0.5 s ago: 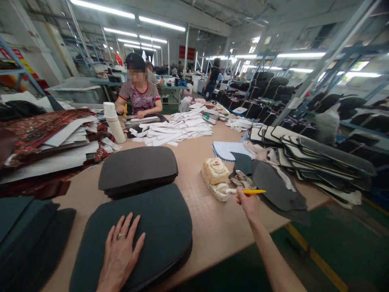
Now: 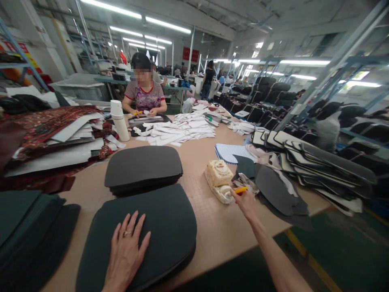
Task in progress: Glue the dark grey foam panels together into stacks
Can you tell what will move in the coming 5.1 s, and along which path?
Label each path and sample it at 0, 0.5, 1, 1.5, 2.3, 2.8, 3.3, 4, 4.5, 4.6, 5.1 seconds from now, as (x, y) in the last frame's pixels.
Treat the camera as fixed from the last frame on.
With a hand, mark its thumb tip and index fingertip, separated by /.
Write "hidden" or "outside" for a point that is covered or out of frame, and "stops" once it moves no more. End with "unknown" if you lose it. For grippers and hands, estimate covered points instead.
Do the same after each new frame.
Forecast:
yellow-handled glue brush: (238, 191) (250, 200) (245, 209) (161, 156) (102, 167) (121, 141) (141, 138) (178, 140) (186, 174) (190, 171) (124, 174)
left hand: (146, 233)/(144, 216) (145, 233)/(143, 217) (142, 239)/(143, 220) (142, 193)/(142, 178) (142, 192)/(142, 180) (140, 192)/(141, 179) (140, 189)/(142, 177) (125, 186)/(144, 176) (129, 183)/(143, 175) (124, 176)/(134, 169) (100, 180)/(114, 166)
right hand: (232, 189)/(233, 192) (244, 196)/(244, 196) (239, 213)/(237, 207) (143, 155)/(148, 155) (94, 169)/(100, 170) (114, 141)/(122, 144) (134, 138)/(139, 141) (174, 139)/(175, 142) (181, 168)/(182, 169) (180, 168)/(182, 168) (117, 175)/(121, 177)

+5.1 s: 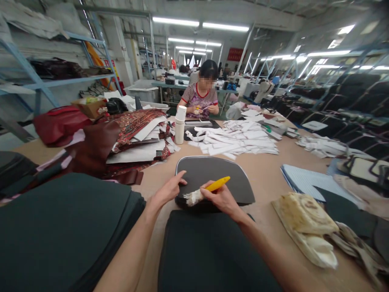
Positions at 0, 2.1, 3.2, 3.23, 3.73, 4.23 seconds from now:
yellow-handled glue brush: (207, 190) (368, 289) (307, 283) (307, 283) (303, 284) (301, 284)
dark grey foam panel: (214, 178) (244, 236) (222, 258) (222, 258) (220, 257) (217, 258)
left hand: (176, 185)/(186, 173) outside/(160, 231) outside/(157, 246) outside/(157, 246) outside/(160, 246) outside/(207, 277)
right hand: (202, 190)/(203, 191) (336, 285)/(329, 248) (288, 288)/(286, 251) (288, 288)/(287, 251) (285, 289)/(283, 252) outside/(283, 254)

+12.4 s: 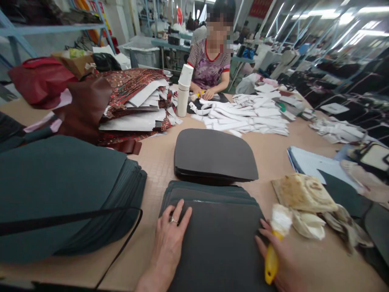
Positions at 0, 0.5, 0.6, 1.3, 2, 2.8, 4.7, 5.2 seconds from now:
yellow-handled glue brush: (275, 242) (253, 235) (252, 236) (247, 233) (152, 220) (277, 231) hidden hidden
dark green fabric panel: (55, 195) (55, 195) (55, 195) (22, 202) (13, 201) (211, 232) (215, 221) (215, 221)
left hand: (170, 224)/(189, 210) (219, 241)/(216, 214) (196, 234)/(189, 209) (100, 225)/(90, 205) (45, 213)/(60, 208) (154, 290)/(173, 287) (220, 248)/(216, 226) (216, 243)/(214, 223)
right hand: (249, 240)/(249, 230) (239, 236)/(238, 228) (241, 236)/(239, 229) (237, 236)/(235, 227) (123, 226)/(140, 205) (257, 233)/(258, 208) unknown

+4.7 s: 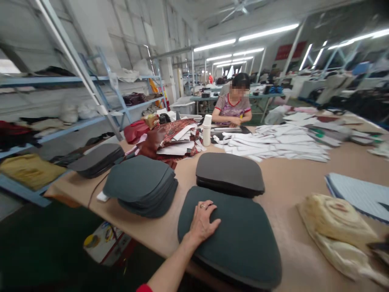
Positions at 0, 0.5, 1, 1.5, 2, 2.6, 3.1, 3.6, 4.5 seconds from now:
yellow-handled glue brush: hidden hidden hidden (200, 158) (204, 150) (211, 140) (251, 143) (270, 153) (214, 166)
left hand: (221, 223)/(220, 209) (220, 221)/(219, 208) (222, 187)/(223, 176) (219, 188)/(221, 179) (218, 183)/(221, 178) (219, 184)/(223, 179) (215, 183)/(223, 178) (209, 179)/(223, 177) (194, 164)/(203, 159)

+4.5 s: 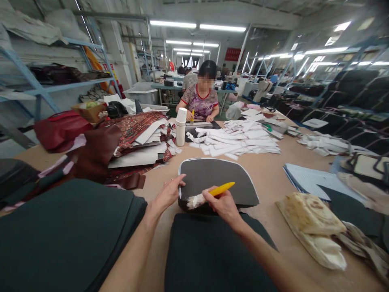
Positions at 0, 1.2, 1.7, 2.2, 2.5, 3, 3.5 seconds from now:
yellow-handled glue brush: (211, 194) (326, 208) (269, 163) (309, 213) (361, 281) (320, 284) (313, 280)
dark grey foam panel: (218, 180) (218, 180) (218, 170) (268, 170) (244, 248) (229, 266) (229, 269)
left hand: (175, 188)/(186, 176) (217, 200)/(226, 186) (213, 183)/(219, 183) (193, 241)/(150, 182) outside/(164, 235) outside/(162, 246) outside/(165, 248)
right hand: (202, 191)/(205, 195) (307, 199)/(304, 202) (256, 172)/(256, 161) unknown

